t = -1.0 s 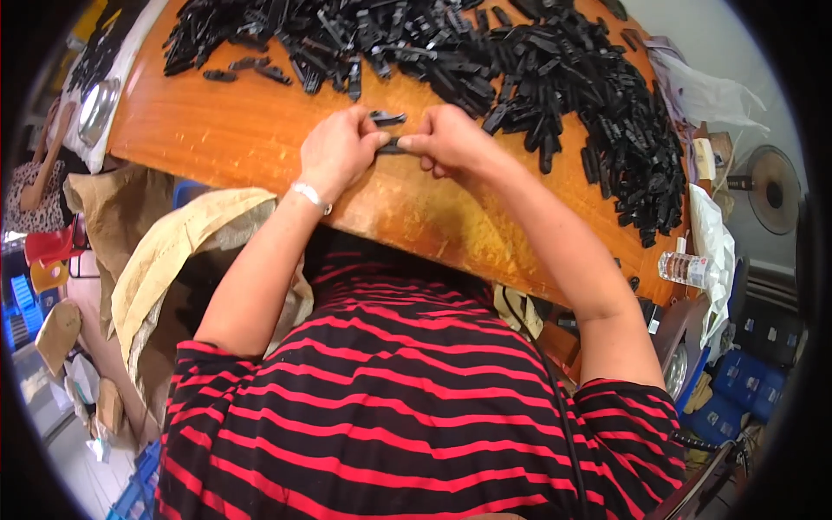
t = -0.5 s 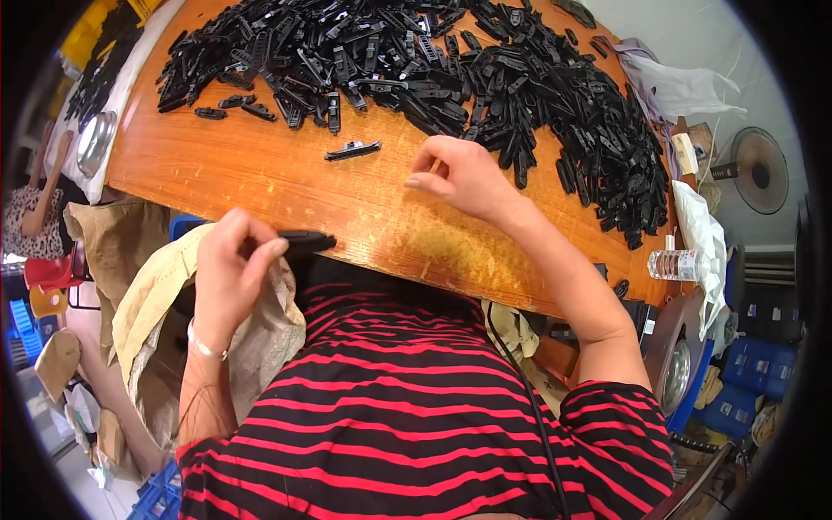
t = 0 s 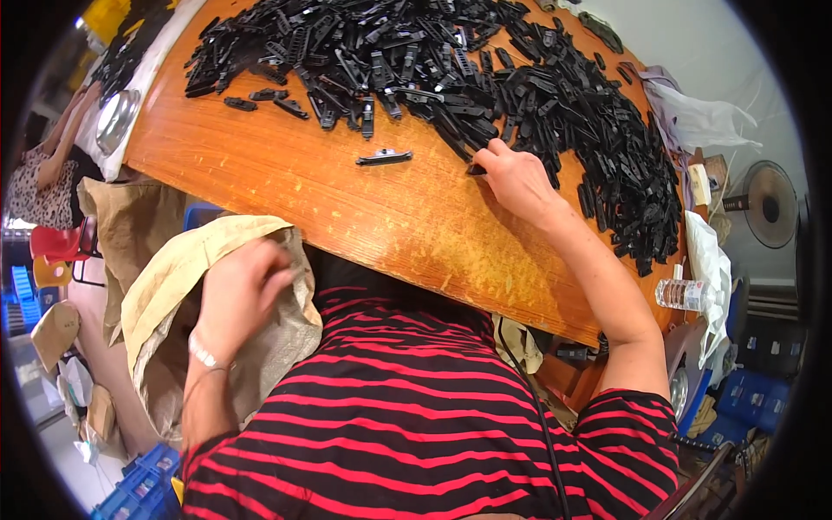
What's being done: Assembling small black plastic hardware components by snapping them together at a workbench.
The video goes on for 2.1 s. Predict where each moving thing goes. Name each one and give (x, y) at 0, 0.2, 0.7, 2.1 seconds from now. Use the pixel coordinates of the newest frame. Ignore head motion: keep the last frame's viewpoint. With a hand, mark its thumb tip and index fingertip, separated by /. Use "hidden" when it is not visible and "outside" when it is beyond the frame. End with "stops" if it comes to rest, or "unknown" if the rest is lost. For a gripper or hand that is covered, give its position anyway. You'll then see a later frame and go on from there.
black clip half with metal spring: (383, 159) (383, 159) (383, 165) (410, 202)
flat black plastic clip half: (477, 169) (451, 171) (410, 203) (414, 195)
left hand: (286, 276)/(277, 266) (361, 184)/(352, 170) (372, 173)/(363, 165) (402, 193)/(382, 189)
right hand: (493, 172)/(480, 155) (451, 175)/(448, 150) (413, 198)/(433, 189) (421, 190)/(438, 194)

